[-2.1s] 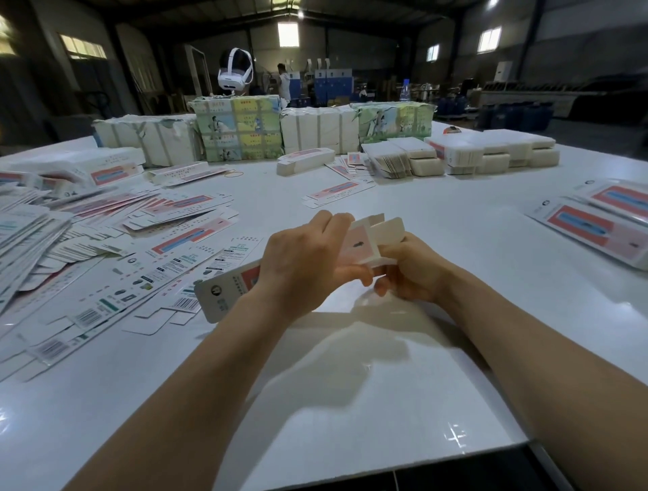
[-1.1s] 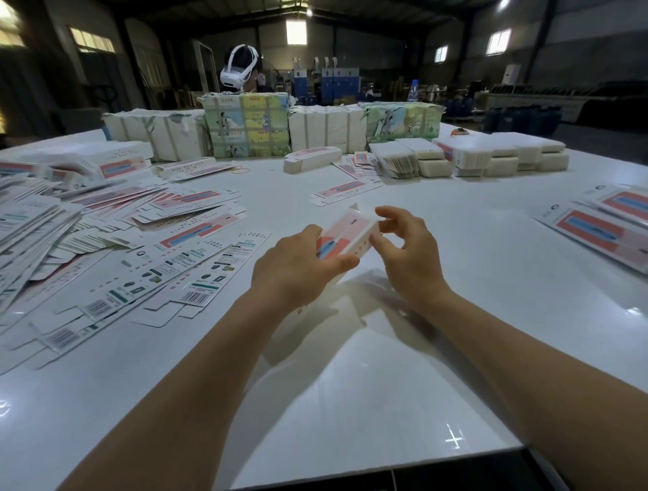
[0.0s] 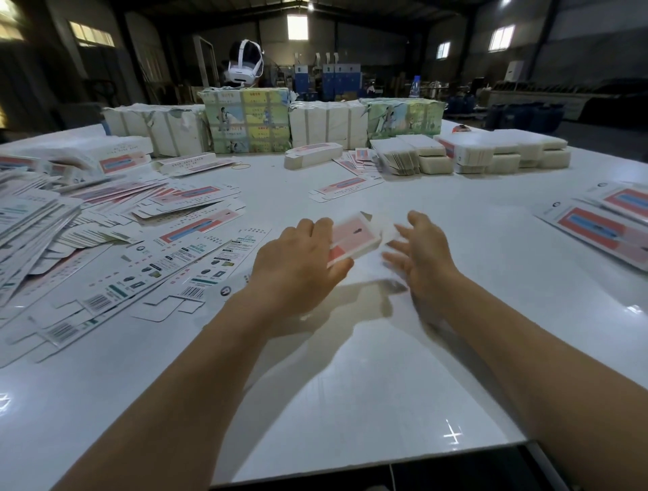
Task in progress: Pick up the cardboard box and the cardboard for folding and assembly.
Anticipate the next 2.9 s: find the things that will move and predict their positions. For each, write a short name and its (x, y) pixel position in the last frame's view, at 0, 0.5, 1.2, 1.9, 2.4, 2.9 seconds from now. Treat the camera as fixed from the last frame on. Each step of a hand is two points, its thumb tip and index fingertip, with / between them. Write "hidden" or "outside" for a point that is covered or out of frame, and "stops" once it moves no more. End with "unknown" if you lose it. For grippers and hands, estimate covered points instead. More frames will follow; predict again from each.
white and pink cardboard box: (307, 263) (301, 263) (289, 266) (284, 270) (280, 272) (278, 265)
left hand: (349, 252)/(329, 221) (352, 253)/(331, 208) (355, 263)/(335, 212) (351, 263)/(321, 222) (345, 263)/(314, 224) (345, 258)/(315, 213)
right hand: (408, 215)/(392, 219) (372, 222)/(348, 228) (367, 242)/(352, 221) (359, 231)/(353, 243) (337, 246)/(352, 202) (347, 243)/(355, 183)

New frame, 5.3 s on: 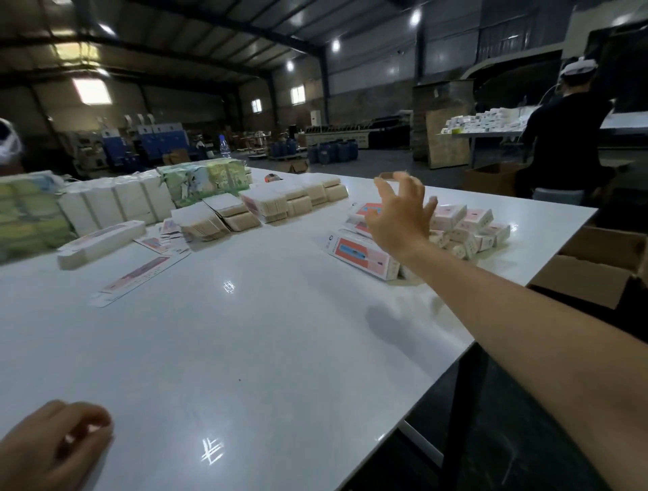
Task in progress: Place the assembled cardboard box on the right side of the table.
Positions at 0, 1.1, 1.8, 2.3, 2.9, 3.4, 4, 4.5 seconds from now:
left hand: (116, 452)/(96, 445) (17, 398)/(33, 394) outside (69, 408)/(48, 385) (91, 407)/(42, 343) (99, 426)/(61, 347) (86, 410)/(48, 358) (33, 396)/outside
right hand: (372, 207)/(376, 178) (103, 393)/(97, 399) (100, 389)/(94, 399) (102, 388)/(96, 386) (110, 354)/(88, 364) (71, 410)/(68, 402) (128, 372)/(101, 376) (127, 324)/(118, 317)

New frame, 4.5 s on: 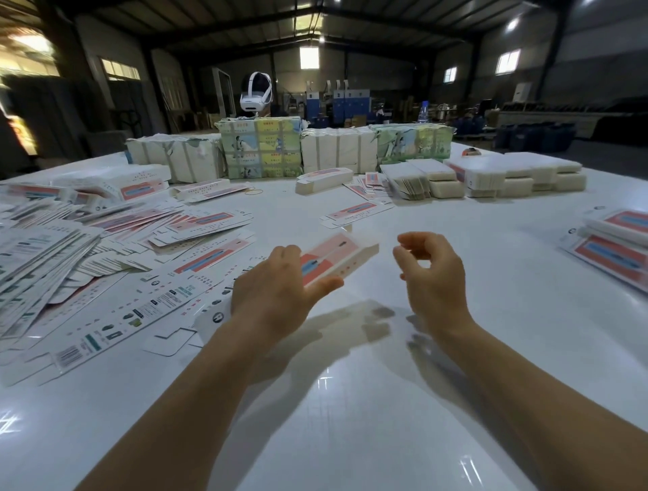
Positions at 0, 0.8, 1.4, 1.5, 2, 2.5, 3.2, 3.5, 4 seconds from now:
white and pink cardboard box: (289, 281) (309, 281) (314, 284) (311, 284) (317, 290) (311, 292) (309, 297) stops
left hand: (337, 273)/(301, 259) (352, 285)/(322, 259) (361, 287)/(325, 260) (358, 286)/(324, 261) (363, 297)/(335, 256) (362, 295)/(329, 251) (358, 310)/(324, 272) (369, 294)/(335, 251) (370, 286)/(331, 253)
right hand: (399, 247)/(397, 238) (383, 251)/(385, 212) (382, 258)/(378, 222) (381, 258)/(379, 220) (408, 254)/(376, 257) (384, 258)/(365, 261) (385, 269)/(387, 263) (394, 248)/(386, 248) (388, 249)/(393, 236)

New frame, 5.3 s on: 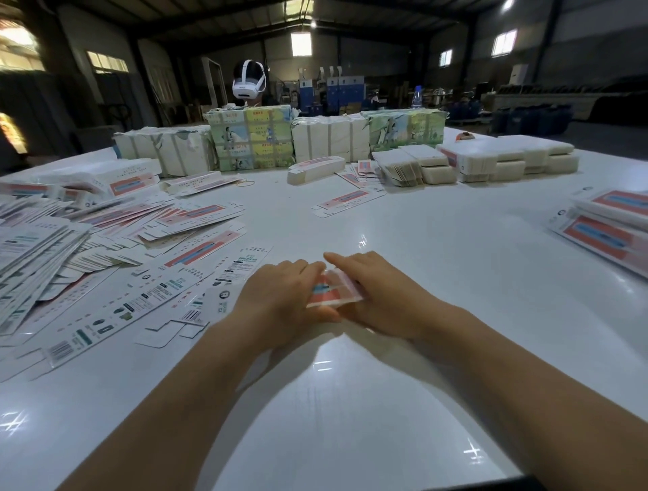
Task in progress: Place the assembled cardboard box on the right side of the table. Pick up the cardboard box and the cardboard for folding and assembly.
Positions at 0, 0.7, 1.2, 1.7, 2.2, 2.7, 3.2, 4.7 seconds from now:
white and pink cardboard box: (304, 292) hidden hidden (626, 193) stops
white and pink cardboard box: (120, 314) (120, 314) (120, 314) (120, 314) (120, 314) (120, 314) (125, 300) (294, 285)

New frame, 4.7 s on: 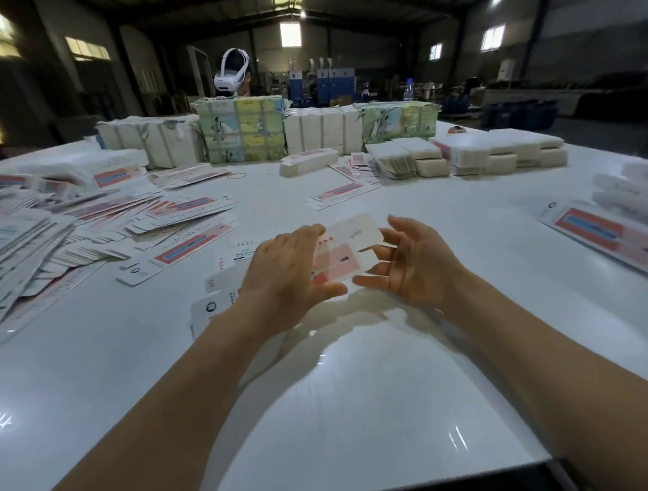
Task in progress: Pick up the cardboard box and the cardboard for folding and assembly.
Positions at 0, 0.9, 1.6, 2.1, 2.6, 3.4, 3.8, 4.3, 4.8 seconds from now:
white and pink cardboard box: (289, 278) (301, 282) (296, 278) (280, 279) (283, 277) (279, 279) (296, 282) (292, 289) (291, 285)
left hand: (346, 284)/(324, 226) (354, 304)/(341, 237) (360, 275)/(326, 237) (348, 254)/(308, 243) (347, 255)/(314, 249) (343, 253)/(313, 239) (361, 268)/(330, 237) stops
right hand: (373, 231)/(357, 237) (353, 263)/(343, 251) (365, 241)/(354, 248) (362, 237)/(350, 225) (364, 237)/(370, 186) (388, 221)/(387, 196) (390, 224)/(348, 234) (359, 234)/(345, 243) (367, 239)/(345, 246)

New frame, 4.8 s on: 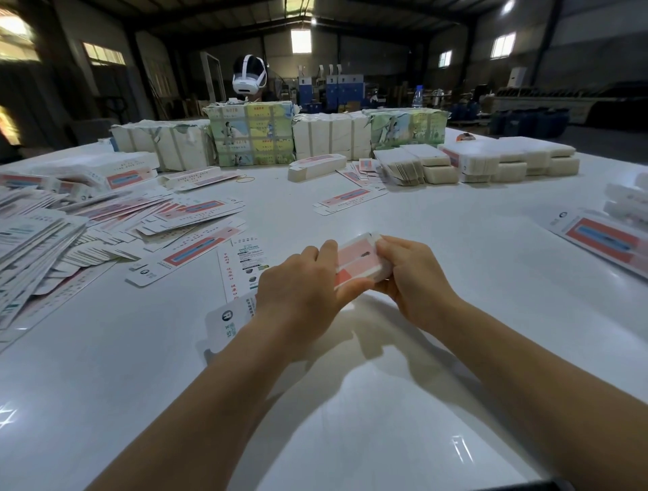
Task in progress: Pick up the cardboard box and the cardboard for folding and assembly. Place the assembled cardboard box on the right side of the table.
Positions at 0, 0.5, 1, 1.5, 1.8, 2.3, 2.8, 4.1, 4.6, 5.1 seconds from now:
white and pink cardboard box: (299, 291) (294, 292) (295, 294) (295, 300) (289, 298) (276, 297) (289, 290) hidden hidden outside
left hand: (369, 277)/(334, 243) (373, 289)/(336, 235) (373, 279)/(333, 235) (374, 276)/(331, 256) (367, 271)/(323, 259) (357, 276)/(314, 255) (360, 301)/(332, 247) unknown
right hand: (376, 246)/(354, 253) (379, 257)/(365, 251) (378, 240)/(367, 258) (375, 245)/(360, 262) (369, 246)/(363, 266) (363, 252)/(341, 266) (350, 290)/(340, 231) unknown

